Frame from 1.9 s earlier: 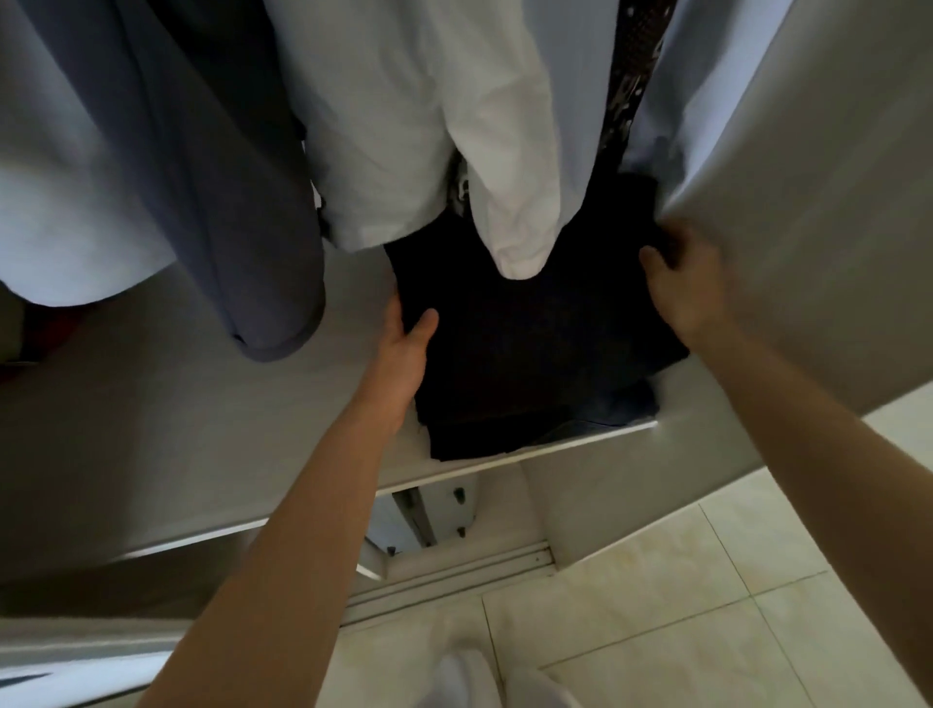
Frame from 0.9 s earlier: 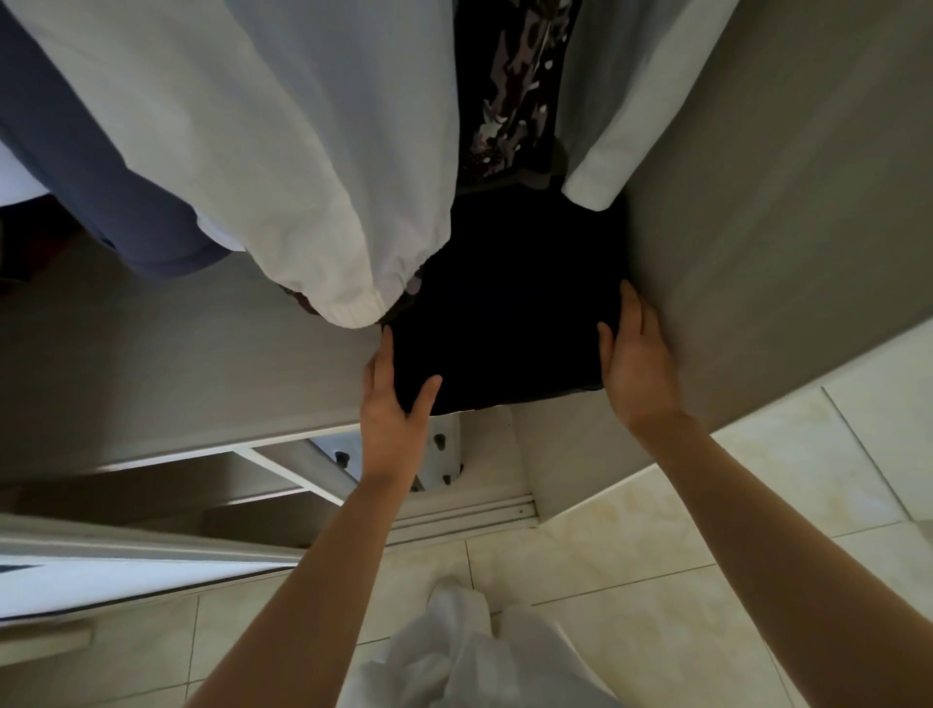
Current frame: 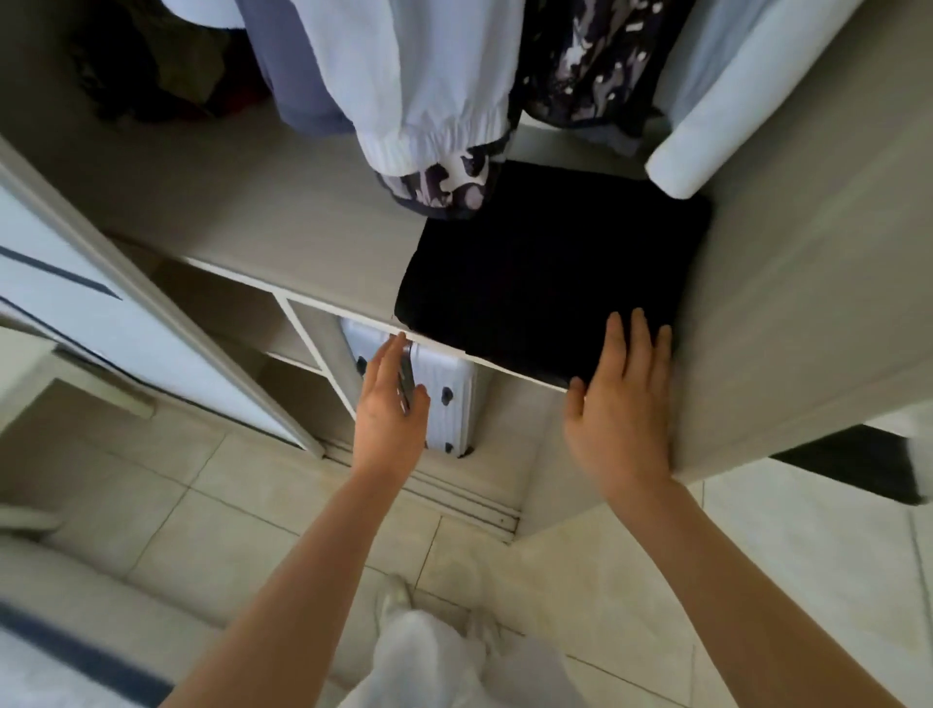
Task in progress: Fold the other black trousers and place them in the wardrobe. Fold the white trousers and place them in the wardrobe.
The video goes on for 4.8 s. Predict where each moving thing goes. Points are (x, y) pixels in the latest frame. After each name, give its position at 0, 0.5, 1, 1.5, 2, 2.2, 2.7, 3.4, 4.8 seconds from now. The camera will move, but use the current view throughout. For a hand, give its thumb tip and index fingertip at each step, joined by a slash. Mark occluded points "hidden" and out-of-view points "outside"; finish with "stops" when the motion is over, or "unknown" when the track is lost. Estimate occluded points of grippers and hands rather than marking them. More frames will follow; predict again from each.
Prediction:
left hand: (418, 383)/(401, 333) (328, 528)/(320, 495) (184, 701)/(181, 681) outside outside outside outside outside outside
right hand: (580, 381)/(622, 320) (404, 472)/(401, 424) (246, 578)/(236, 550) outside outside outside outside outside outside

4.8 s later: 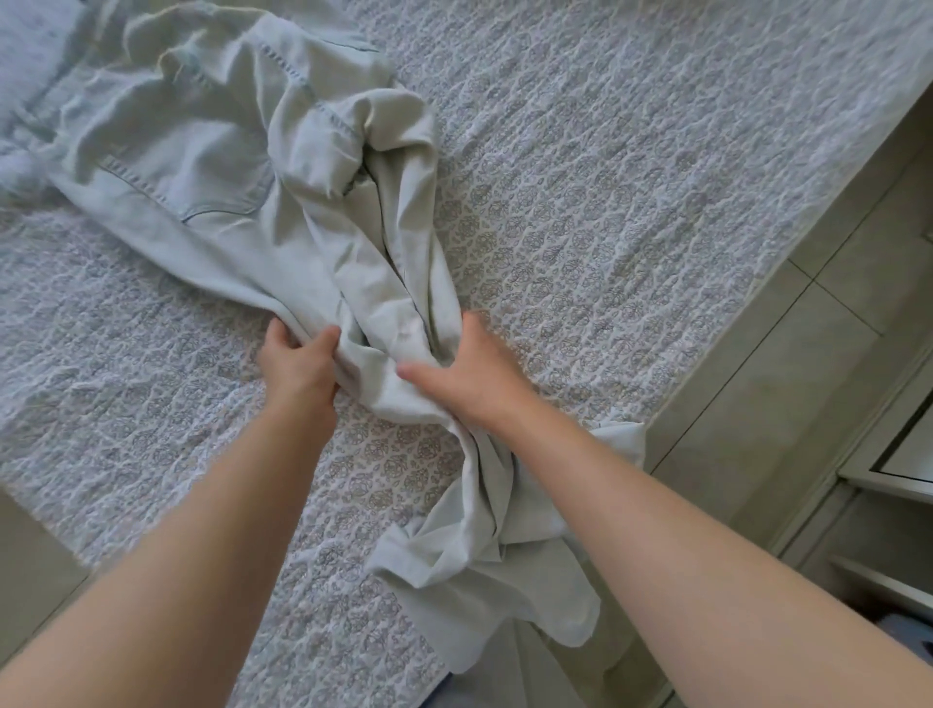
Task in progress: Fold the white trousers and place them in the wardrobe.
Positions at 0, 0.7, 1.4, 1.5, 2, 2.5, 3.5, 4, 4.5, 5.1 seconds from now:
white trousers: (357, 263) (431, 330) (759, 210) (879, 215) hidden hidden hidden hidden hidden hidden
left hand: (337, 329)/(316, 309) (354, 351)/(346, 353) outside unknown
right hand: (400, 357)/(453, 329) (582, 445)/(567, 434) (726, 461)/(712, 437) (779, 433)/(737, 409) unknown

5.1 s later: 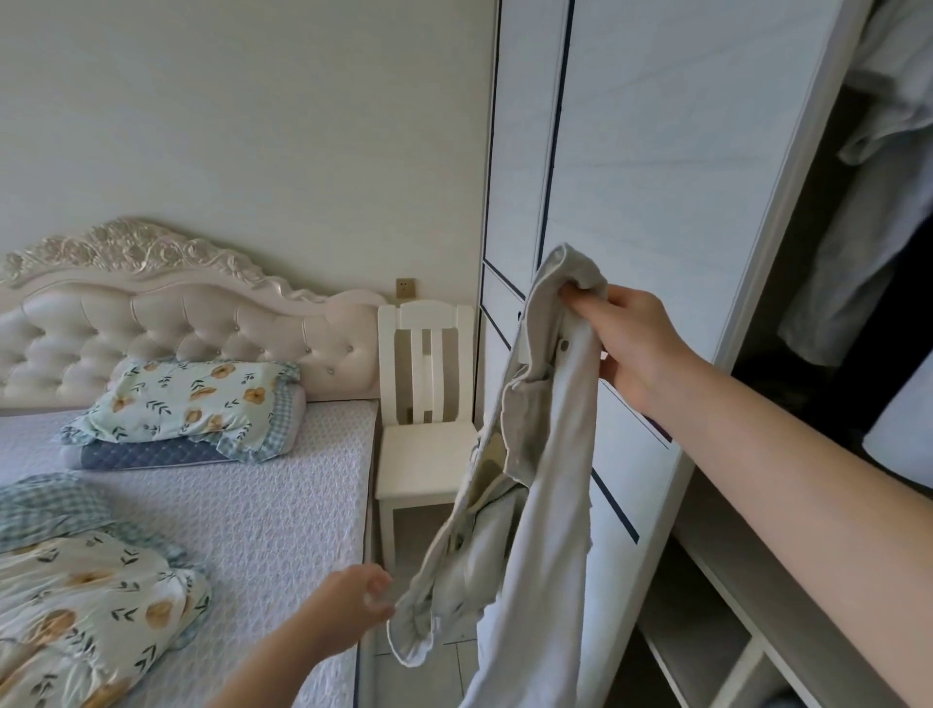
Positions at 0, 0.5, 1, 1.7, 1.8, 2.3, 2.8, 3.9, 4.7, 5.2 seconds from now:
white trousers: (532, 526) (536, 524) (471, 491) (468, 414) (476, 388) (495, 308) (470, 300) (405, 271) (399, 226) (398, 219)
left hand: (395, 607)/(390, 582) (394, 563)/(409, 578) (321, 320)/(321, 303) (308, 307)/(293, 303) (319, 290)/(305, 285) (335, 269)/(338, 269) (366, 244)/(378, 246) (311, 215)/(345, 219) (339, 154)/(315, 159) (340, 158)/(307, 162)
right hand: (561, 289)/(558, 304) (585, 290)/(599, 285) (638, 287)/(597, 237) (586, 279)/(622, 276) (581, 257)/(610, 268) (570, 181)/(590, 186) (562, 202)/(546, 190) (455, 210)/(465, 204) (449, 156)/(466, 165) (444, 156)/(459, 161)

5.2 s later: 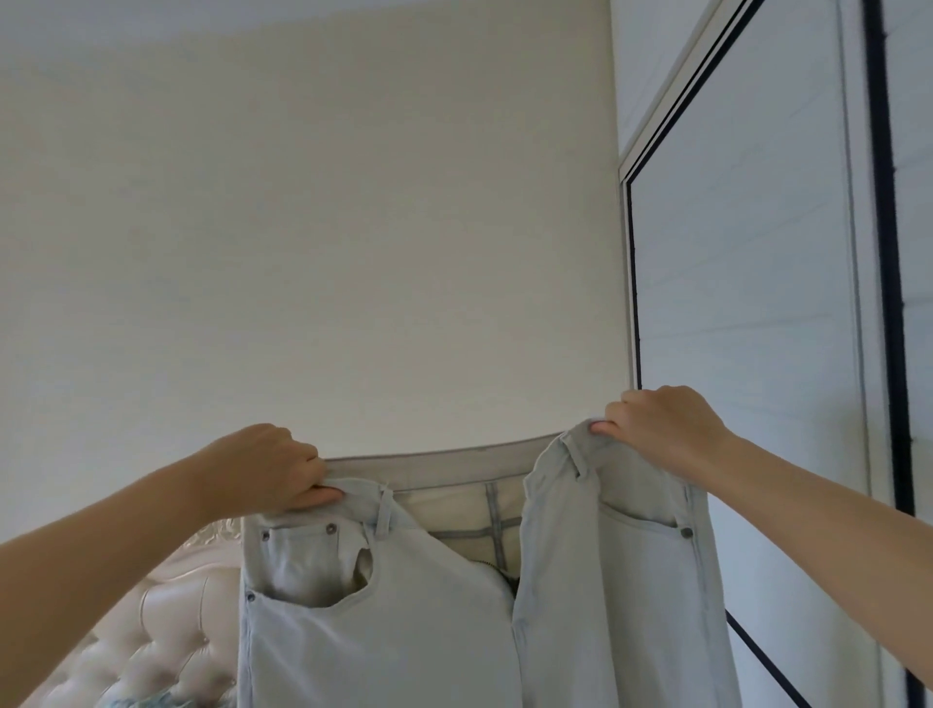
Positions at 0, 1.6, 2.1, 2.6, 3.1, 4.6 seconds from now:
white trousers: (488, 599) (496, 651) (493, 654) (489, 651) (552, 647) (385, 658)
left hand: (351, 470)/(291, 477) (339, 557)/(397, 594) (404, 534)/(426, 528) (388, 506)/(459, 450) (409, 539)/(380, 576) (302, 439)/(255, 398)
right hand: (589, 420)/(623, 423) (551, 414)/(580, 429) (543, 387)/(578, 403) (531, 370)/(577, 388) (557, 340)/(603, 362) (525, 368)/(603, 342)

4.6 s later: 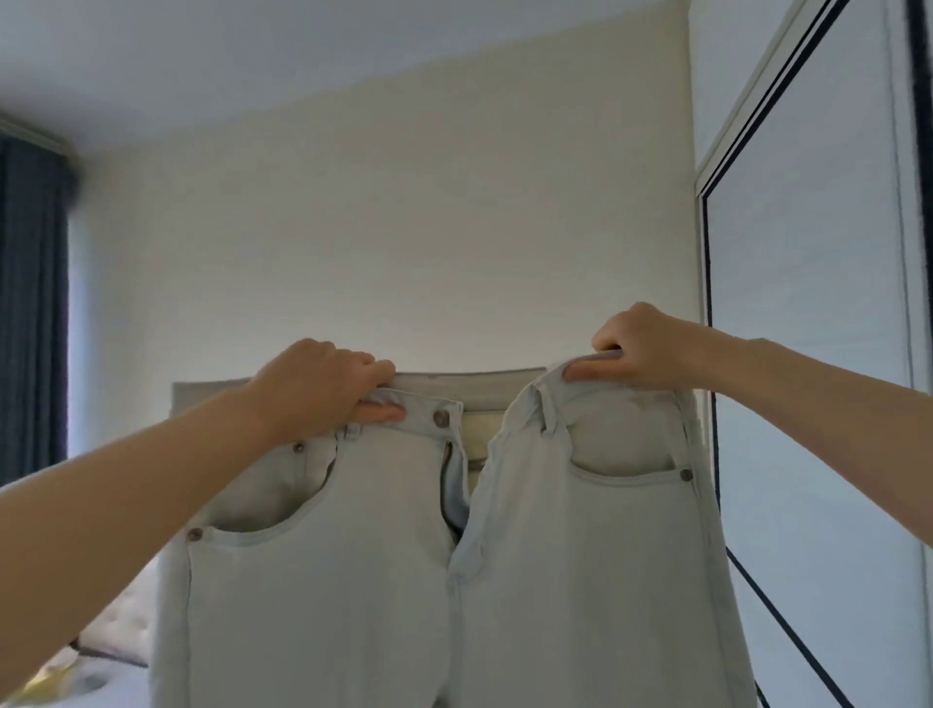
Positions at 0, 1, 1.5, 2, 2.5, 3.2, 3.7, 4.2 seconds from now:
white trousers: (452, 569) (329, 672) outside (308, 699) outside outside outside outside
left hand: (401, 415)/(370, 386) (305, 571)/(287, 573) (286, 665)/(278, 672) (283, 631)/(274, 627) (281, 686)/(280, 668) outside/(325, 686) outside/(322, 691) outside
right hand: (563, 372)/(633, 354) (415, 540)/(428, 543) (377, 621)/(393, 626) (361, 605)/(374, 589) (367, 647)/(367, 658) (396, 707)/outside (388, 689)/(395, 679) outside/(316, 682)

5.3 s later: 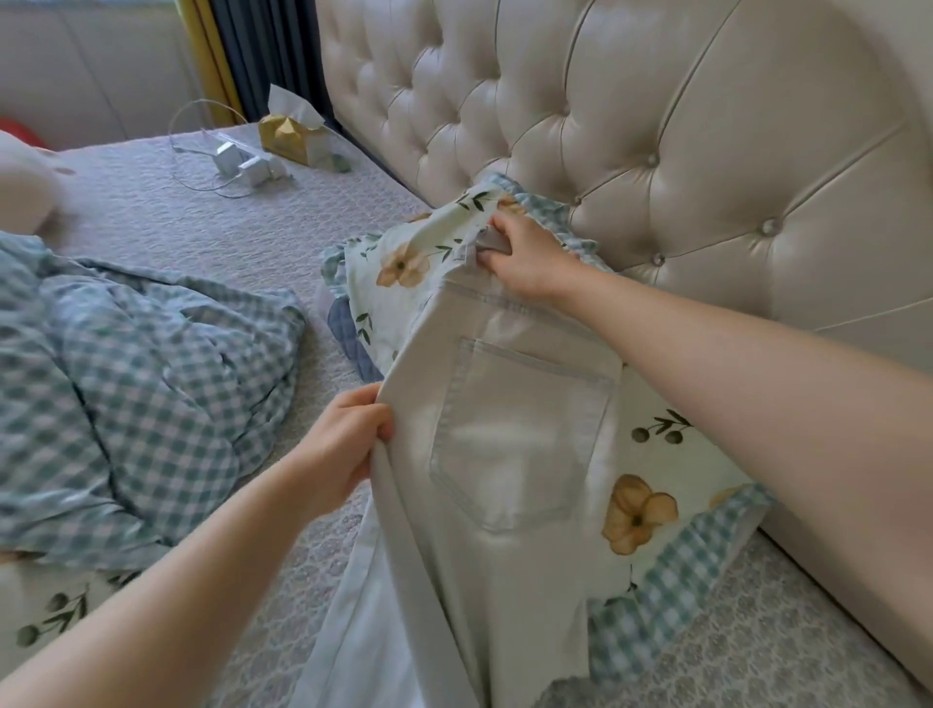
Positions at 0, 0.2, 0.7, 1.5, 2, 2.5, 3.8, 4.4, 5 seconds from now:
white trousers: (488, 526) (467, 518) (473, 533) (462, 599) (455, 633) (429, 668) outside outside outside
left hand: (381, 444)/(425, 416) (377, 429)/(410, 402) (393, 424)/(401, 440) (405, 600)/(418, 610) (355, 583)/(369, 589) (375, 688)/(370, 688) outside outside outside
right hand: (474, 254)/(479, 246) (443, 250)/(449, 244) (447, 284)/(461, 259) (532, 600)/(559, 614) (587, 583)/(590, 584) (564, 679)/(591, 657) outside outside outside

